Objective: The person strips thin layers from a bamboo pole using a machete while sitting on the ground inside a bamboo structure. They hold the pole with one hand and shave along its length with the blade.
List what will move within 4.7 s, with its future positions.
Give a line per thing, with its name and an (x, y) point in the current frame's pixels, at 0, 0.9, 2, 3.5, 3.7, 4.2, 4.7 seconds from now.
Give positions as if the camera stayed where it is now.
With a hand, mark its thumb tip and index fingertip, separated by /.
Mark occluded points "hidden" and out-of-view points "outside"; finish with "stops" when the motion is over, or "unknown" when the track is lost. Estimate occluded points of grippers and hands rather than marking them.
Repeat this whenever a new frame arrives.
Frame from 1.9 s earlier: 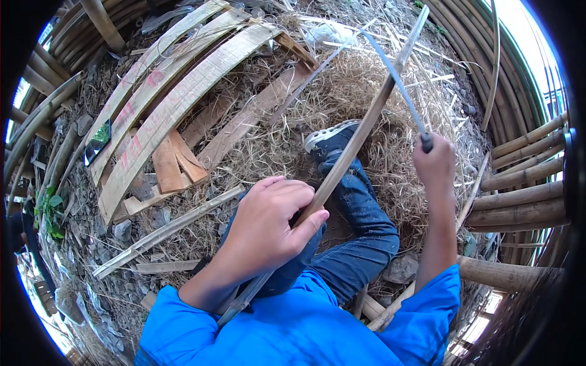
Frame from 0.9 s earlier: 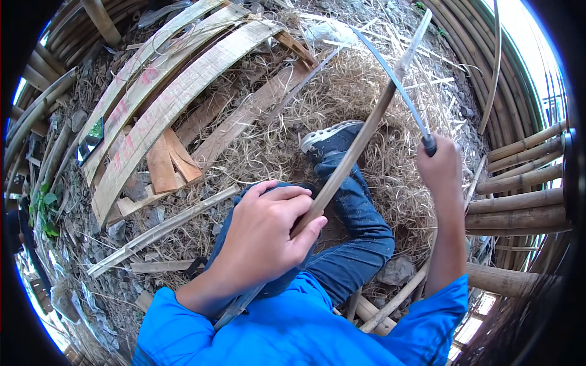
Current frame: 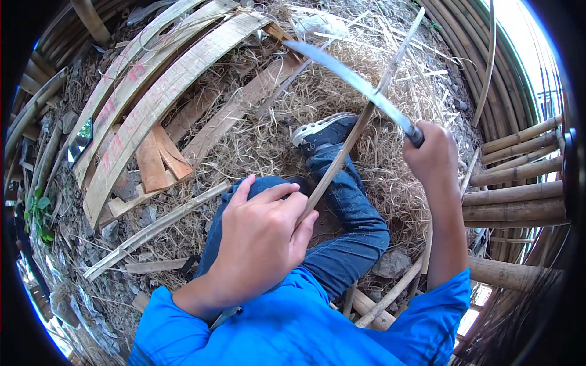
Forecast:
machete with dark handle: (366, 89) (358, 77) (432, 37) (327, 103) (342, 107) (376, 93) (374, 96)
long bamboo strip: (338, 162) (336, 154) (352, 129) (327, 133) (328, 141) (336, 141) (336, 148)
left hand: (312, 214)/(301, 211) (307, 210)/(302, 202) (301, 216)/(299, 208) (290, 201)/(287, 191) (295, 206)/(289, 196) (294, 209)/(292, 198) (295, 212)/(294, 200)
right hand: (413, 132)/(420, 140) (421, 118)/(423, 117) (452, 70)/(455, 76) (338, 189)/(349, 175) (364, 171)/(366, 155) (413, 132)/(408, 126) (410, 134)/(406, 127)

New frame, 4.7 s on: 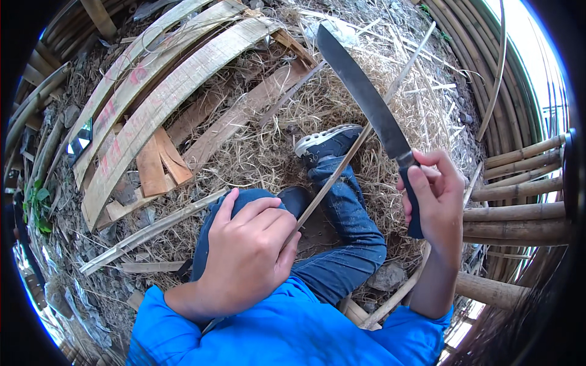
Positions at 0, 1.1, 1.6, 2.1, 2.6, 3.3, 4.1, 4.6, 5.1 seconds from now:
machete with dark handle: (380, 119) (357, 127) (381, 151) (398, 152) (290, 136) (234, 184) (233, 193) (290, 100) (302, 85)
long bamboo strip: (337, 173) (329, 186) (334, 199) (329, 206) (316, 192) (315, 182) (304, 174) (301, 165) (294, 170)
left hand: (291, 236)/(290, 224) (289, 242)/(285, 229) (281, 254)/(280, 246) (277, 272)/(274, 253) (277, 257)/(268, 236) (265, 257)/(266, 225) (270, 244)/(271, 200) (263, 244)/(262, 206) (266, 242)/(260, 211)
right hand: (414, 161)/(411, 153) (382, 200)/(397, 178) (337, 204)/(357, 190) (349, 195)/(360, 178) (324, 223)/(338, 225) (315, 216)/(328, 214) (310, 199)/(323, 191) (331, 157)/(337, 164) (342, 145)/(347, 148)

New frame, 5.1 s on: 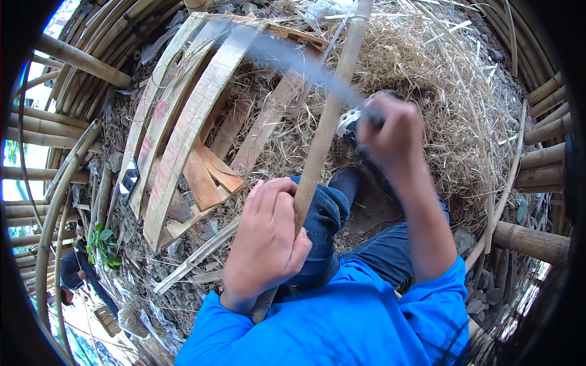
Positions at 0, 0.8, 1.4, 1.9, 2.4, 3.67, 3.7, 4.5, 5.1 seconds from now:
machete with dark handle: (307, 69) (413, 41) (387, 109) (428, 128) (431, 133) (323, 168) (322, 168) (412, 92) (403, 100)
long bamboo strip: (319, 151) (321, 139) (321, 150) (355, 162) (363, 177) (365, 177) (365, 178) (359, 201) (360, 195)
left hand: (306, 227)/(295, 198) (301, 229)/(292, 194) (305, 229)/(294, 213) (333, 250)/(319, 227) (345, 286)/(334, 268) (354, 235)/(337, 227) (355, 236)/(337, 227) (353, 239)/(337, 231) (362, 247)/(337, 229)
right hand: (366, 114)/(372, 115) (423, 62)/(425, 71) (341, 182)/(353, 196) (350, 189)/(377, 191) (365, 181)/(390, 191) (385, 189)/(398, 201) (385, 188)/(398, 200) (428, 146)/(432, 150) (423, 148)/(428, 153)

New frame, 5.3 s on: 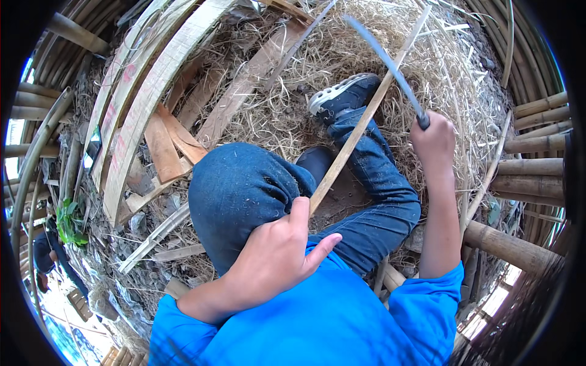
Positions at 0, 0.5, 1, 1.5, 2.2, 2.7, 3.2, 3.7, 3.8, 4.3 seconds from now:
machete with dark handle: (394, 70) (398, 49) (365, 64) (469, 71) (343, 175) (262, 191) (286, 178) (325, 139) (316, 139) (404, 104)
long bamboo strip: (335, 169) (332, 169) (328, 171) (361, 201) (329, 193) (328, 194) (339, 200) (338, 199) (333, 199) (351, 200)
left hand: (333, 237)/(304, 214) (321, 234)/(301, 213) (300, 199)/(296, 228) (322, 232)/(313, 256) (301, 220)/(296, 239) (298, 219)/(290, 249) (307, 221)/(297, 255) (309, 219)/(298, 252) (306, 219)/(296, 253) (313, 232)/(302, 260)
right hand: (419, 115)/(421, 124) (417, 101)/(422, 108) (411, 118)/(417, 126) (469, 89)/(468, 98) (332, 224)/(340, 205) (316, 245)/(332, 229) (335, 234)/(358, 227) (355, 197)/(375, 197) (356, 188)/(375, 190) (410, 132)/(415, 146)

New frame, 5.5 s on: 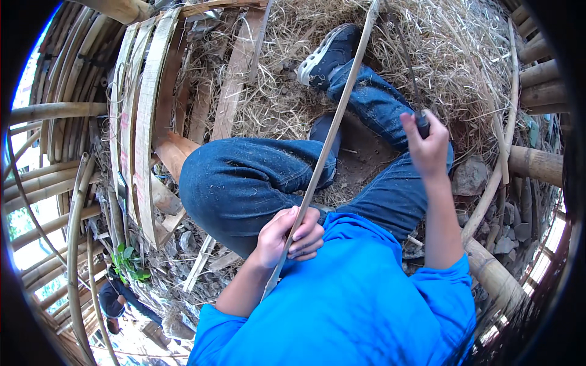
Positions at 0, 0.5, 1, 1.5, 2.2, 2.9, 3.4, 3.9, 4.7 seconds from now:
machete with dark handle: (409, 69) (264, 179) (301, 102) (361, 42) (413, 93) (278, 161) (347, 74) (417, 52) (346, 172)
long bamboo strip: (328, 146) (322, 154) (321, 162) (345, 157) (330, 153) (333, 155) (341, 168) (362, 172) (332, 178)
left hand: (291, 198)/(292, 235) (287, 200)/(291, 237) (294, 207)/(299, 242) (309, 210)/(309, 243) (296, 197)/(298, 233) (297, 199)/(299, 234) (311, 211)/(313, 244) (321, 221)/(320, 250) (315, 200)/(319, 219)
right hand: (402, 111)/(413, 127) (339, 193)/(347, 185) (364, 138)/(372, 134) (400, 77)/(407, 79) (409, 120)/(414, 129) (344, 183)/(352, 175) (389, 114)/(394, 114) (431, 77)/(435, 83) (342, 187)/(352, 193)

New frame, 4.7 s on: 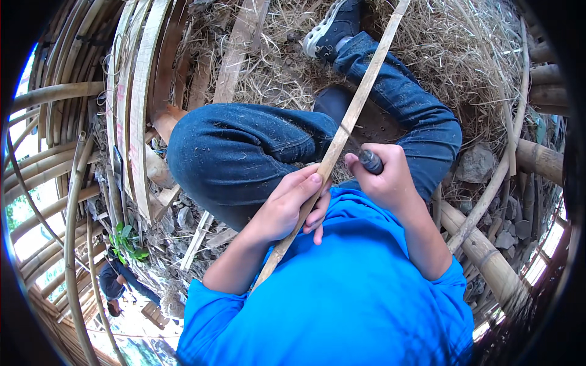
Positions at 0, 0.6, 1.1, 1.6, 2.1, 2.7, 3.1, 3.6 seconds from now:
machete with dark handle: (353, 141) (405, 51) (414, 54) (417, 50) (392, 68) (416, 59) (387, 81) (389, 80)
long bamboo strip: (338, 144) (353, 138) (366, 139) (365, 140) (346, 146) (358, 152) (347, 151) (332, 158)
left hand: (319, 167)/(322, 190) (320, 184)/(328, 207) (328, 196)/(331, 219) (330, 196)/(330, 216) (322, 191)/(325, 213) (332, 197)/(332, 215) (330, 191)/(328, 210) (317, 190)/(320, 210)
right hand: (348, 157)/(358, 164) (426, 67)/(409, 90) (434, 75)/(419, 103) (434, 74)/(417, 101) (417, 84)/(407, 115) (429, 80)/(419, 108) (416, 94)/(409, 125) (412, 102)/(403, 127)

